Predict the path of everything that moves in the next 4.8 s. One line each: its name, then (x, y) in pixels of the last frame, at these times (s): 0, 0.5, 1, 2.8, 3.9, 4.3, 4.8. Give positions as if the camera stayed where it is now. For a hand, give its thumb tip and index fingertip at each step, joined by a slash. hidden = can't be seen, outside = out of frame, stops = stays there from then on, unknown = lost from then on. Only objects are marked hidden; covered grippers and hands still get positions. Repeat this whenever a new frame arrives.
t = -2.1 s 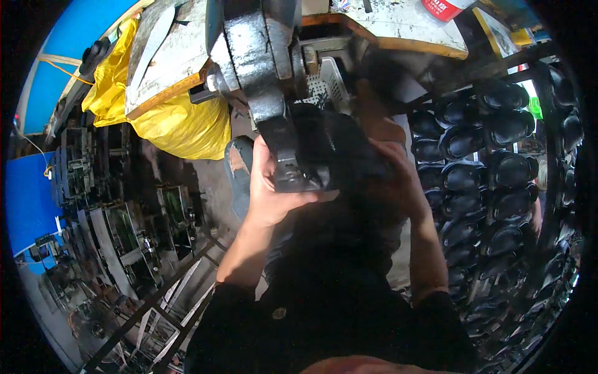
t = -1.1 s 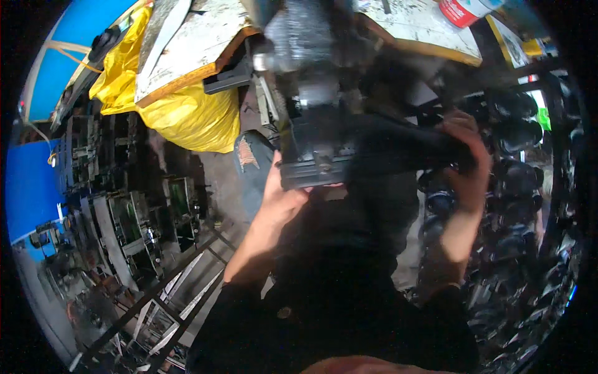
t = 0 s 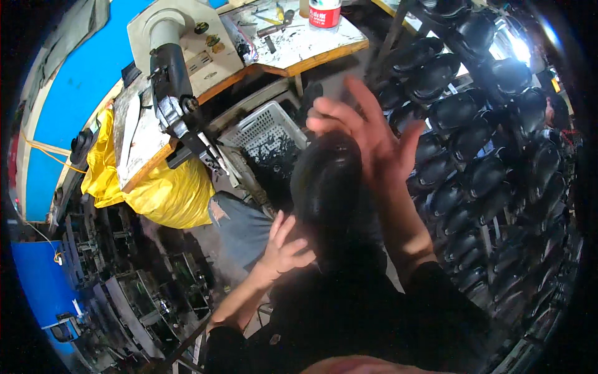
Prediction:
black leather shoe: (327, 192) (379, 198) (504, 264) hidden hidden hidden hidden
black leather shoe: hidden hidden (520, 261) (325, 155) (227, 179) (249, 172) (253, 171)
left hand: (311, 248)/(315, 252) (319, 250)/(324, 223) (268, 155)/(267, 129) (261, 195)/(230, 140) (194, 217)/(151, 195) (250, 188)/(230, 153) (255, 195)/(234, 164)
right hand: (438, 127)/(350, 80) (443, 191)/(420, 131) (495, 289)/(509, 293) (401, 138)/(403, 116) (273, 184)/(265, 146) (261, 180)/(255, 148) (284, 196)/(275, 148)

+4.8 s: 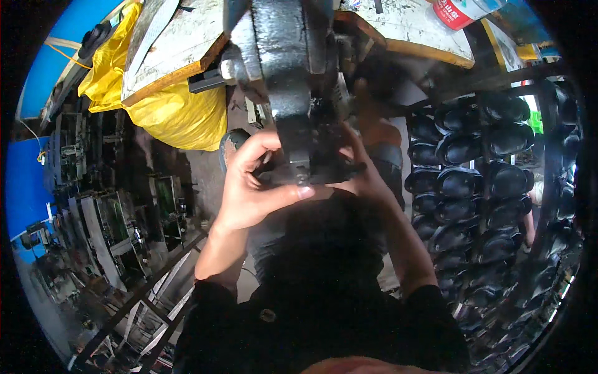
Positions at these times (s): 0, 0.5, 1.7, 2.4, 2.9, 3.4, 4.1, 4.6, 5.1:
black leather shoe: (316, 159) (359, 151) (276, 157) (315, 154) (338, 154) (373, 147) (410, 190) (362, 160) (373, 155)
left hand: (309, 193)/(299, 144) (307, 195)/(286, 135) (177, 195)/(158, 149) (309, 198)/(281, 122) (312, 200)/(283, 136) (312, 198)/(287, 136) (376, 225)/(374, 147) (335, 211)/(286, 112) (314, 201)/(290, 145)
right hand: (325, 184)/(337, 124) (389, 171)/(406, 113) (336, 198)/(355, 114) (322, 194)/(349, 105) (390, 180)/(392, 144) (457, 176)/(473, 119) (436, 238)/(450, 208) (421, 195)/(438, 159) (444, 181)/(469, 139)

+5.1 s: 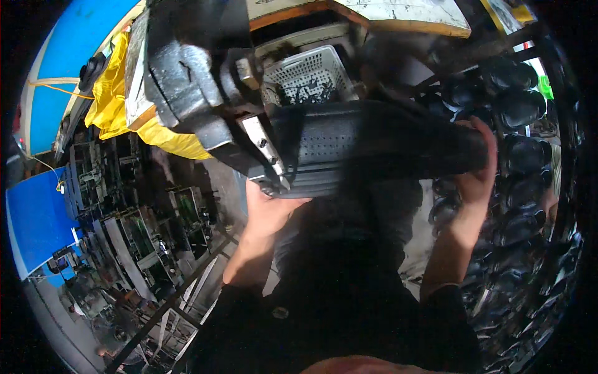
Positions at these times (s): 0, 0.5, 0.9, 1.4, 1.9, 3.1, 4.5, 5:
black leather shoe: (369, 148) (374, 165) (467, 321) (496, 306) (498, 301) hidden hidden hidden
black leather shoe: hidden hidden (492, 331) (492, 331) (489, 342) (385, 161) (230, 197) (253, 184)
left hand: (315, 201)/(284, 148) (254, 175)/(268, 142) (360, 161)/(367, 151) (366, 199)/(376, 185) (371, 206)/(381, 191) (306, 208)/(283, 161) (296, 195)/(250, 127) (293, 198)/(275, 150)
right hand: (451, 166)/(475, 116) (431, 208)/(461, 148) (455, 341)/(480, 331) (469, 313)/(486, 311) (473, 344)/(480, 349) (482, 174)/(481, 142) (310, 188)/(311, 127) (323, 197)/(335, 112)

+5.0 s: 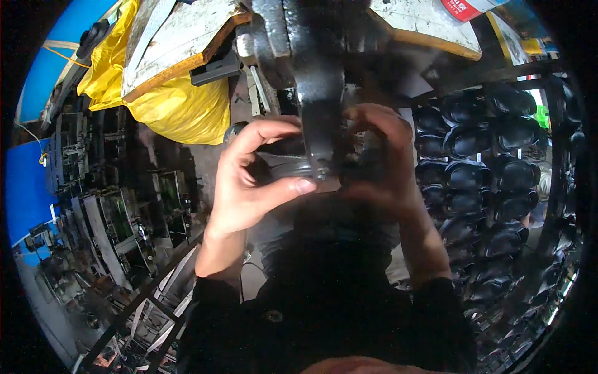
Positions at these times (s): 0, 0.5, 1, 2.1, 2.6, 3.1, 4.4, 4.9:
black leather shoe: (318, 161) (339, 152) (377, 154) (276, 142) (332, 158) (330, 148) (464, 304) (467, 320)
left hand: (312, 189)/(297, 136) (325, 198)/(315, 125) (311, 189)/(312, 134) (187, 182)/(179, 148) (302, 191)/(304, 106) (330, 199)/(296, 122) (342, 167)/(346, 146) (345, 183)/(351, 164)
right hand: (338, 190)/(363, 107) (362, 183)/(374, 126) (415, 183)/(435, 125) (359, 192)/(382, 104) (340, 190)/(345, 110) (341, 192)/(359, 120) (442, 341)/(452, 344) (445, 327)/(463, 325)

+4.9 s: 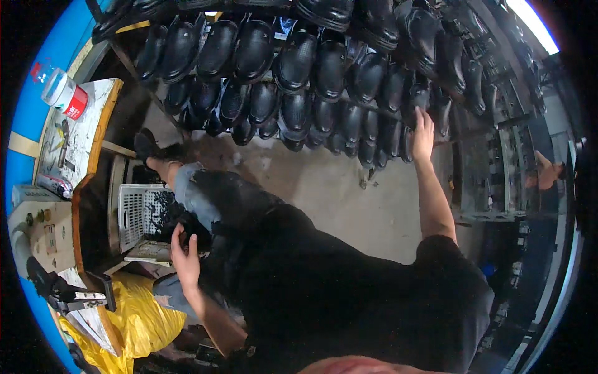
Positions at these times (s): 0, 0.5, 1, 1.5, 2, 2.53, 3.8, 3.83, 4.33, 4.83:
black leather shoe: (441, 112) (442, 122) (183, 182) (121, 246) (94, 247) (99, 296) (94, 298) (96, 296) (114, 267) (99, 266)
left hand: (193, 237)/(181, 226) (190, 226)/(183, 213) (184, 232)/(157, 211) (152, 281)/(124, 272) (147, 284)/(117, 284) (149, 327)/(132, 316) (132, 288)/(115, 285) (134, 288)/(115, 285) (134, 293)/(116, 283) (133, 301)/(118, 289)
right hand: (417, 132)/(419, 108) (443, 153)/(447, 145) (284, 178)/(272, 145) (181, 146)/(173, 136) (153, 142)/(143, 114) (127, 229)/(109, 198) (139, 279)/(105, 263) (145, 274)/(106, 253) (179, 222)/(143, 199) (151, 180)/(111, 149)

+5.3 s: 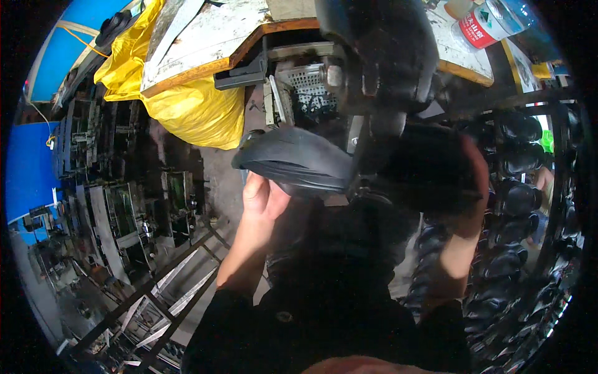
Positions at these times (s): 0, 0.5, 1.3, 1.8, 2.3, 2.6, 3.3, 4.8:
black leather shoe: (350, 168) (317, 162) (343, 169) (332, 167) (332, 165) (362, 166) (357, 164) (349, 167)
left hand: (251, 173)/(267, 146) (226, 191)/(178, 142) (340, 206)/(330, 127) (325, 210)/(300, 139) (327, 203)/(307, 153) (362, 211)/(356, 129) (343, 214)/(340, 144) (341, 212)/(319, 149)
right hand: (435, 193)/(458, 135) (362, 213)/(383, 129) (352, 214)/(386, 127) (335, 197)/(349, 147) (334, 207)/(355, 147) (358, 182)/(350, 138) (386, 140)/(339, 129) (359, 203)/(372, 142)

